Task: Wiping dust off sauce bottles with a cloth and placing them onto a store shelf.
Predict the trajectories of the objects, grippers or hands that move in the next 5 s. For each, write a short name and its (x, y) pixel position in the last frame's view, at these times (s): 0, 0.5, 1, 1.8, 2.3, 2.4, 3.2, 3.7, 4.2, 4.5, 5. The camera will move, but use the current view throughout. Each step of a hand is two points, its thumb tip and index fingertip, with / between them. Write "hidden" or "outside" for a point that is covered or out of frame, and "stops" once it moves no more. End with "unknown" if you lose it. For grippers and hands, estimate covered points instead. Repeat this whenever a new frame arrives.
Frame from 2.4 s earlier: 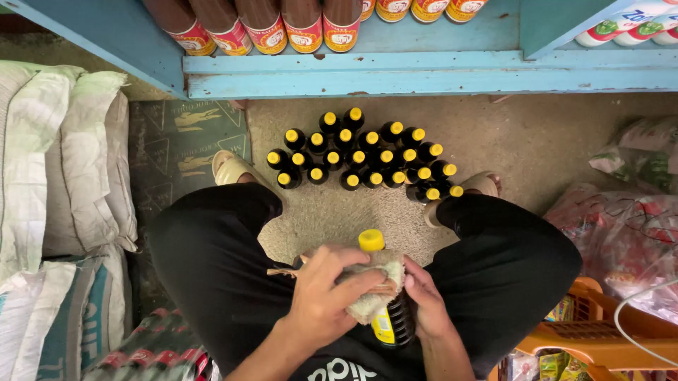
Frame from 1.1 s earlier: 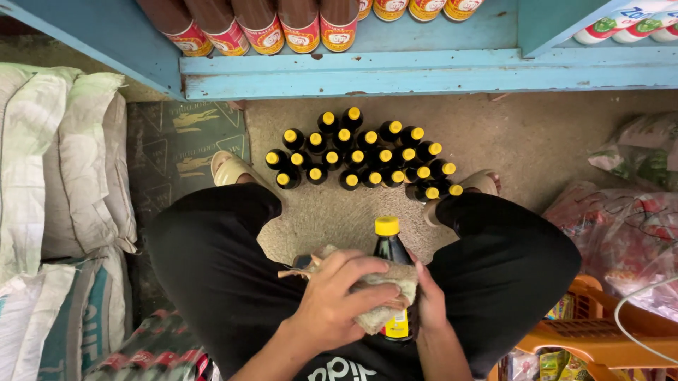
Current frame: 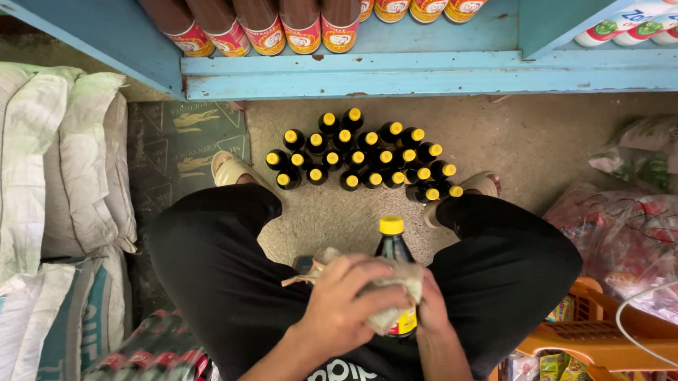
dark sauce bottle with yellow cap and label: (395, 282) (409, 284) (406, 296) (408, 290) (407, 295) (404, 300) (425, 280) (395, 271) (384, 272) (381, 273) (397, 268)
beige wiping cloth: (386, 290) (378, 287) (371, 276) (378, 290) (383, 289) (385, 290) (368, 279) (391, 288) (387, 298) (384, 298) (387, 328)
left hand: (402, 302)/(406, 294) (372, 297)/(390, 285) (383, 284)/(386, 267) (394, 302)/(391, 288) (395, 302)/(398, 292) (397, 305)/(402, 289) (378, 285)/(380, 271) (395, 293)/(407, 277) (396, 308)/(408, 298) (387, 307)/(406, 297) (389, 339)/(406, 333)
right hand: (416, 279)/(405, 269) (432, 273)/(398, 258) (430, 281)/(409, 274) (434, 268)/(397, 255) (436, 268)/(401, 257) (434, 274)/(399, 263) (443, 268)/(410, 261) (426, 263)/(403, 238) (418, 261)/(390, 239) (431, 257)/(388, 238) (414, 262)/(401, 233)

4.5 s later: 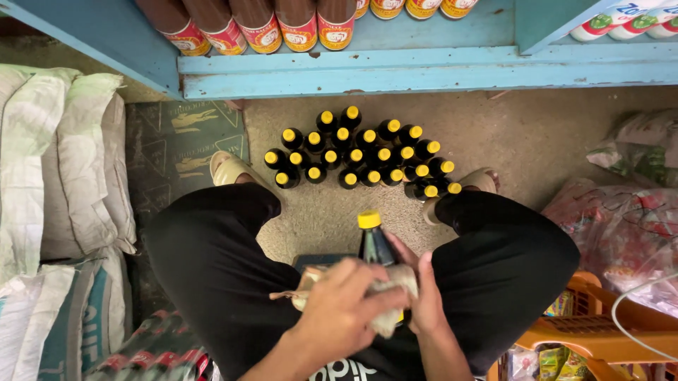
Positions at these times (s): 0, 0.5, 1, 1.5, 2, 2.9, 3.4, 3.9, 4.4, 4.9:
dark sauce bottle with yellow cap and label: (379, 271) (395, 266) (400, 269) (409, 270) (408, 273) (385, 280) (392, 299) (386, 273) (392, 296) (399, 301)
beige wiping cloth: (381, 295) (384, 325) (394, 324) (360, 276) (394, 312) (384, 300) (371, 293) (380, 289) (364, 280) (363, 289)
left hand: (385, 305)/(403, 294) (387, 336)/(403, 329) (399, 335)/(409, 322) (370, 287)/(369, 264) (403, 317)/(404, 300) (394, 311)/(393, 283) (375, 294)/(376, 264) (384, 302)/(387, 280) (368, 280)/(363, 253) (374, 277)/(370, 251)
right hand: (428, 254)/(386, 236) (411, 259)/(399, 231) (435, 265)/(401, 264) (437, 262)/(415, 250) (442, 275)/(405, 243) (415, 269)/(397, 248) (415, 273)/(392, 258) (418, 265)/(399, 236) (426, 285)/(390, 253) (427, 292)/(393, 268)

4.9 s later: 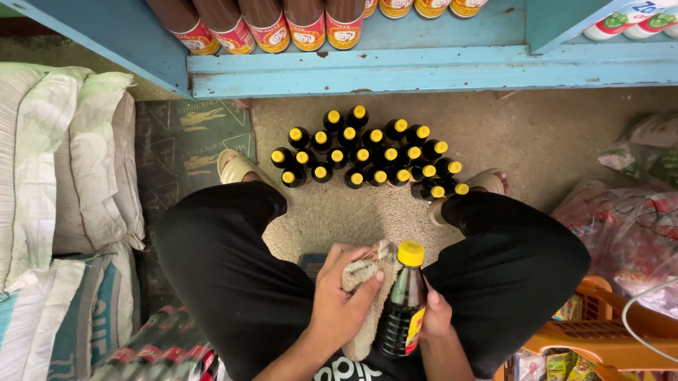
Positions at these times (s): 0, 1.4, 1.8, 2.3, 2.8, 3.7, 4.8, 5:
dark sauce bottle with yellow cap and label: (404, 303) (403, 266) (413, 275) (404, 262) (406, 266) outside outside outside
beige wiping cloth: (367, 291) (406, 305) (376, 284) (391, 296) (356, 275) outside outside outside
left hand: (378, 278)/(374, 253) (413, 309)/(409, 289) (379, 282)/(374, 256) (397, 302)/(394, 285) (360, 270)/(355, 248) (262, 63)/outside outside outside
right hand: (432, 294)/(397, 269) (424, 264)/(404, 242) (446, 260)/(409, 233) (439, 255)/(399, 241) (442, 252)/(406, 243) (242, 1)/outside outside outside

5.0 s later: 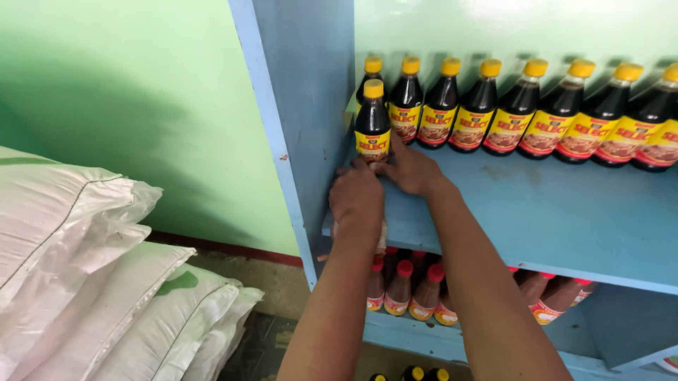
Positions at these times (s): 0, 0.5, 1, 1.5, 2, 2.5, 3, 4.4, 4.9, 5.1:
dark sauce bottle with yellow cap and label: (372, 127) (372, 130) (373, 129) (368, 126) (362, 126) stops
left hand: (365, 173)/(354, 173) (362, 173)/(355, 173) (369, 172)/(368, 180) (370, 168)/(355, 167) (365, 166)/(366, 186) (364, 167)/(362, 183) (362, 168)/(364, 183) (365, 168)/(361, 177) stops
right hand: (369, 166)/(386, 134) (382, 170)/(386, 138) (378, 170)/(387, 156) (375, 168)/(383, 149) (379, 166)/(384, 150) stops

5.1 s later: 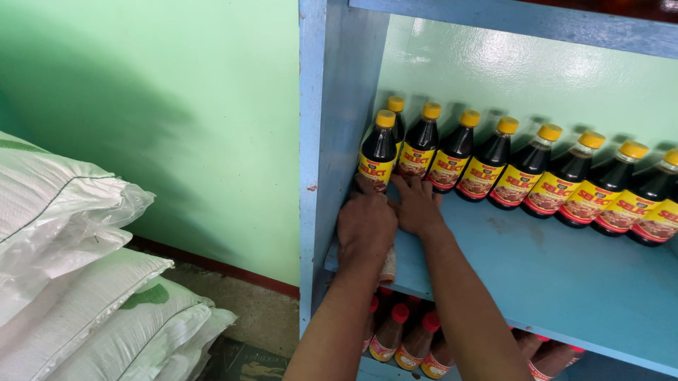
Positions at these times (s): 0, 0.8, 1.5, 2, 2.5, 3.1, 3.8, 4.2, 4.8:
dark sauce bottle with yellow cap and label: (377, 153) (375, 148) (369, 168) stops
beige wiping cloth: (387, 265) (384, 259) (429, 310) (406, 366) outside (394, 269) (396, 267) (394, 262) (447, 247)
left hand: (379, 195)/(370, 200) (376, 193)/(366, 193) (424, 316)/(427, 283) unknown

